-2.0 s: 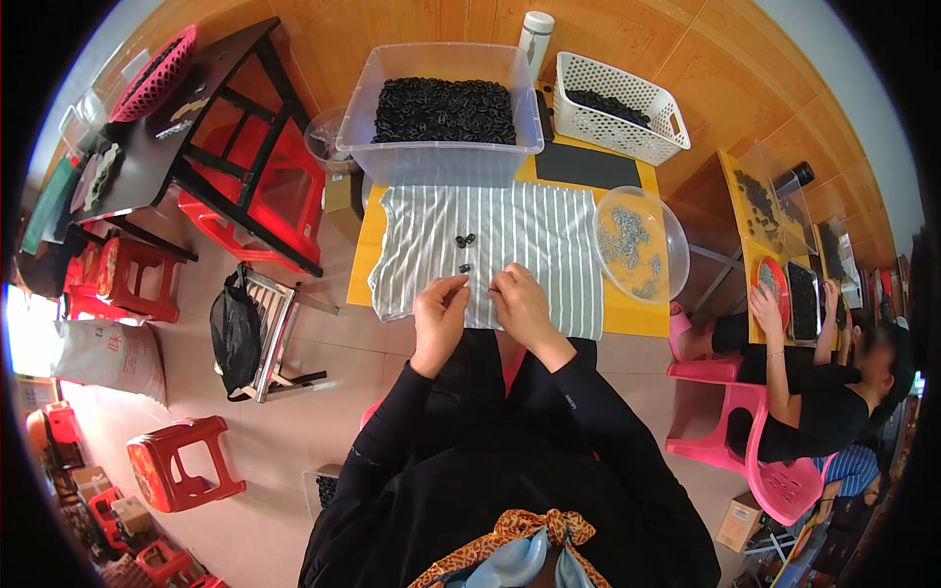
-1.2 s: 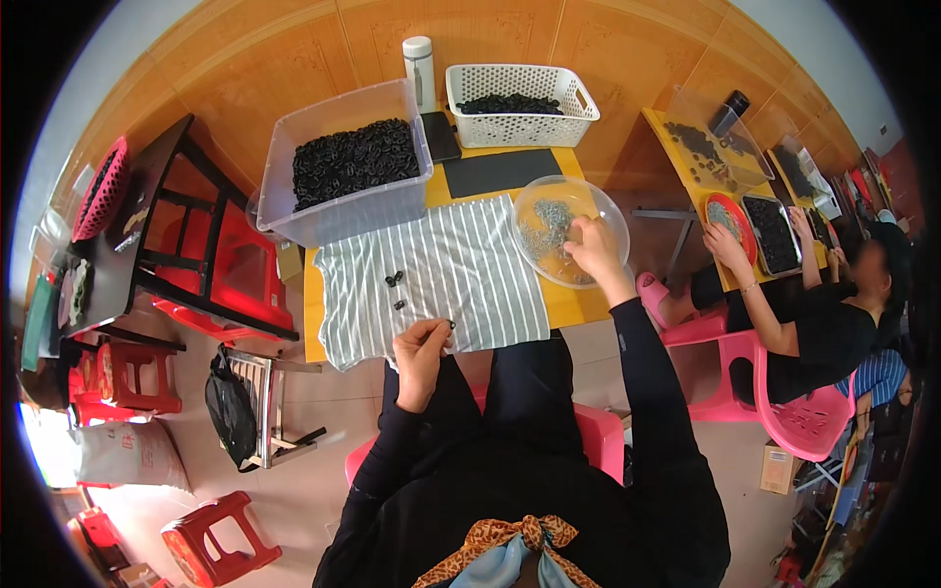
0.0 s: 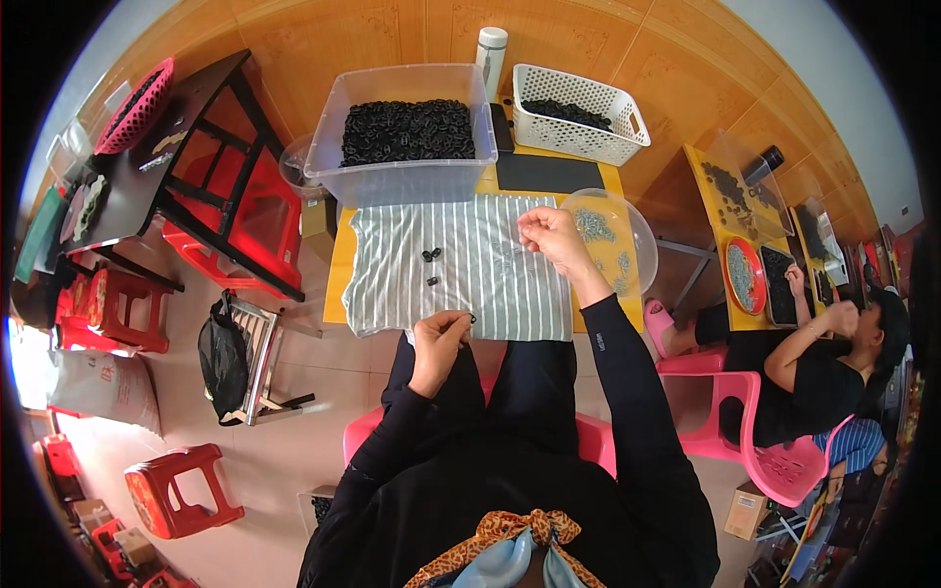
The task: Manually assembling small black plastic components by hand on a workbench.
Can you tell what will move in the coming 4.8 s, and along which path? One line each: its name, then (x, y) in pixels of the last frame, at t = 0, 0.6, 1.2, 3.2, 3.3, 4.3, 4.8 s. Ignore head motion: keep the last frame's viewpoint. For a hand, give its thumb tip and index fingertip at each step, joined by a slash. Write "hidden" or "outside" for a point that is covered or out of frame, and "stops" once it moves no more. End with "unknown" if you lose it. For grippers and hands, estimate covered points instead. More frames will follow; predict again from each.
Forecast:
small black plastic insert: (472, 319) (477, 322) (476, 321) (470, 306) (469, 307) (446, 314) (476, 319)
black oval plastic shell: (437, 253) (437, 253) (437, 253) (437, 253) (437, 253) (456, 266) (475, 299)
left hand: (468, 318)/(471, 318) (469, 320)/(474, 318) (469, 320)/(473, 309) (464, 310)/(466, 301) (463, 310)/(464, 303) (436, 314)/(438, 304) (469, 318)/(469, 297)
right hand: (524, 228)/(519, 224) (512, 283)/(510, 278) (509, 284)/(505, 281) (477, 303)/(472, 308) (474, 304)/(471, 311) (460, 275)/(463, 274) (483, 298)/(481, 296)

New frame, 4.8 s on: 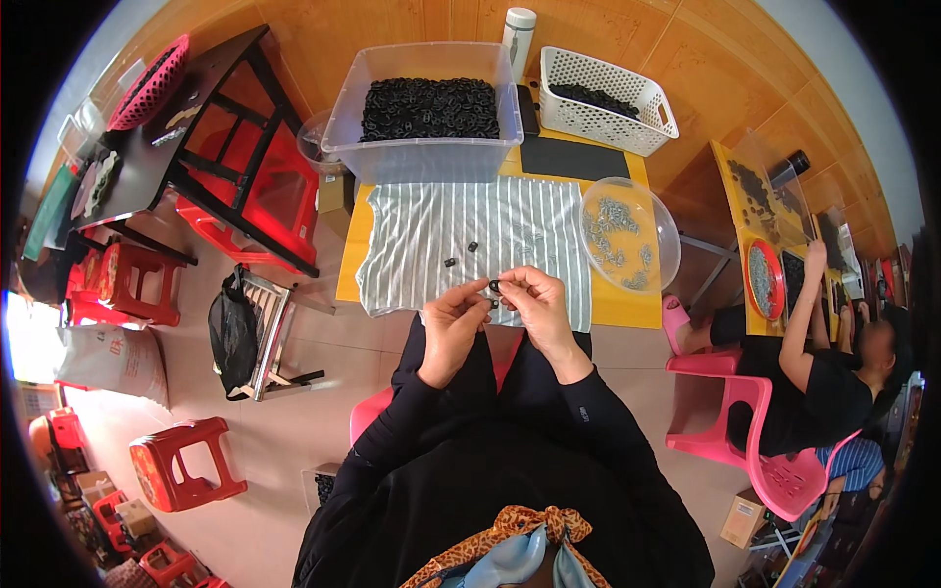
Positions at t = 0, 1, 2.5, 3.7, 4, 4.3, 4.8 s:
left hand: (487, 303)/(487, 282) (485, 305)/(488, 287) (372, 246)/(367, 228) (368, 410)/(369, 404) (433, 434)/(436, 425) (461, 416)/(465, 407) (456, 401)/(459, 393)
right hand: (502, 284)/(500, 282) (499, 307)/(496, 289) (511, 218)/(507, 214) (474, 124)/(472, 114) (487, 107)/(480, 95) stops

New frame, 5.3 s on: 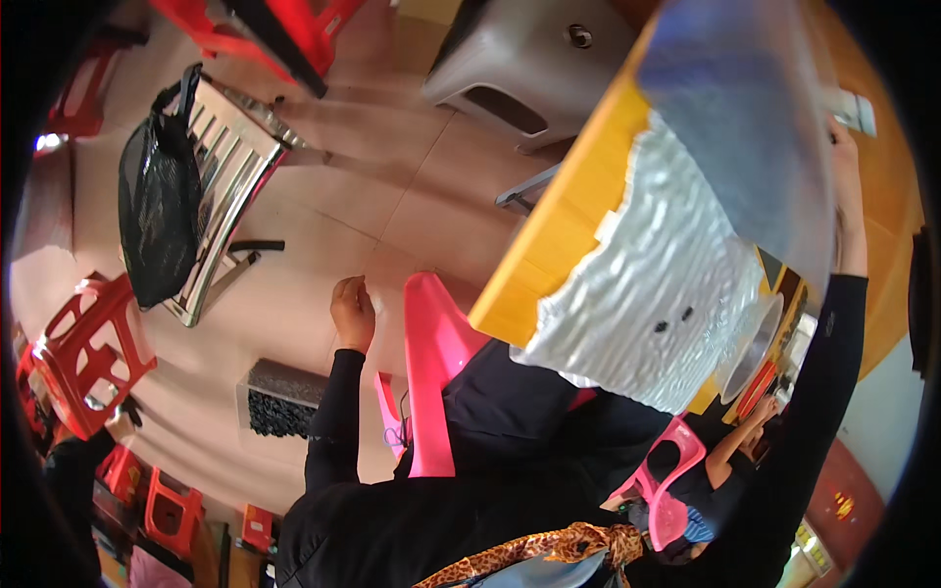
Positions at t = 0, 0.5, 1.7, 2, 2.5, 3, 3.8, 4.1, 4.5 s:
left hand: (355, 292)/(357, 284) (514, 443)/(546, 442) (551, 363)/(553, 357) (541, 371)/(542, 366) (521, 383)/(522, 377) (516, 371)/(518, 366) (524, 363)/(528, 356) (559, 339)/(567, 330) (656, 429)/(668, 433)
right hand: (797, 119)/(791, 113) (693, 306)/(704, 302) (650, 442)/(664, 437) (650, 451)/(667, 442) (631, 459)/(638, 450) (662, 442)/(675, 427) (659, 429)/(670, 418) (670, 413)/(678, 412) (657, 399)/(665, 398)

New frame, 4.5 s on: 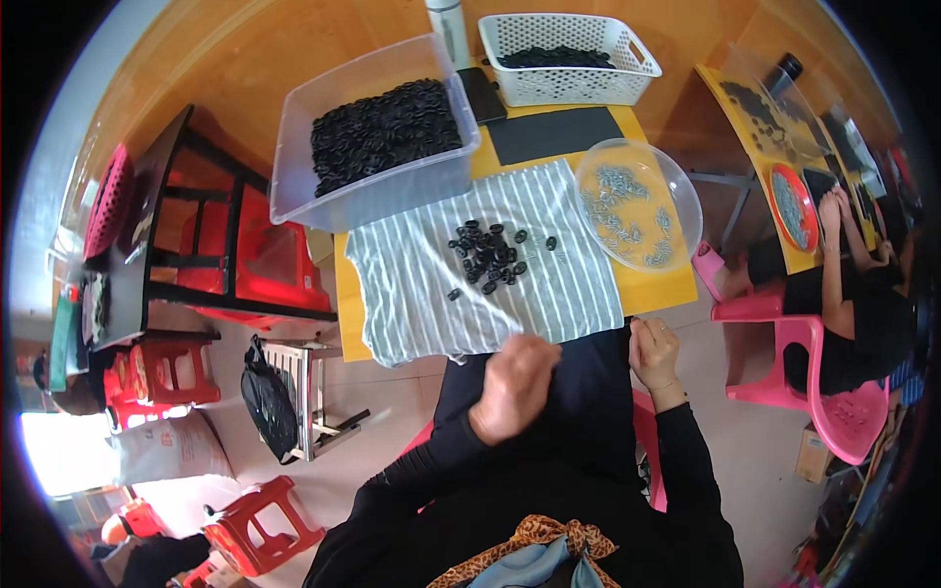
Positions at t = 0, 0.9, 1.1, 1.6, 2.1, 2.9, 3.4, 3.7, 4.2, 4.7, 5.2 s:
small black plastic insert: (454, 294) (454, 294) (454, 294) (453, 295) (482, 304) (535, 321) (534, 322) (530, 324) (515, 320) stops
black oval plastic shell: (519, 269) (519, 269) (519, 269) (519, 269) (519, 269) (519, 269) (519, 269) (519, 269) (521, 271) (540, 285) hidden
left hand: (548, 356)/(554, 350) (479, 333)/(479, 319) (463, 345)/(463, 328) (451, 302)/(449, 289) (488, 302)/(485, 297) (532, 323)/(529, 291) (529, 323)/(527, 300) (524, 326)/(524, 310) (510, 320)/(510, 307) stops
right hand: (636, 330)/(637, 323) (596, 330)/(593, 321) (591, 318)/(583, 305) (561, 286)/(557, 280) (545, 279)/(549, 276) (546, 315)/(540, 305) (545, 316)/(538, 308) (542, 306)/(537, 295) (529, 273)/(529, 266) (551, 277)/(546, 271) (537, 295)/(531, 285)

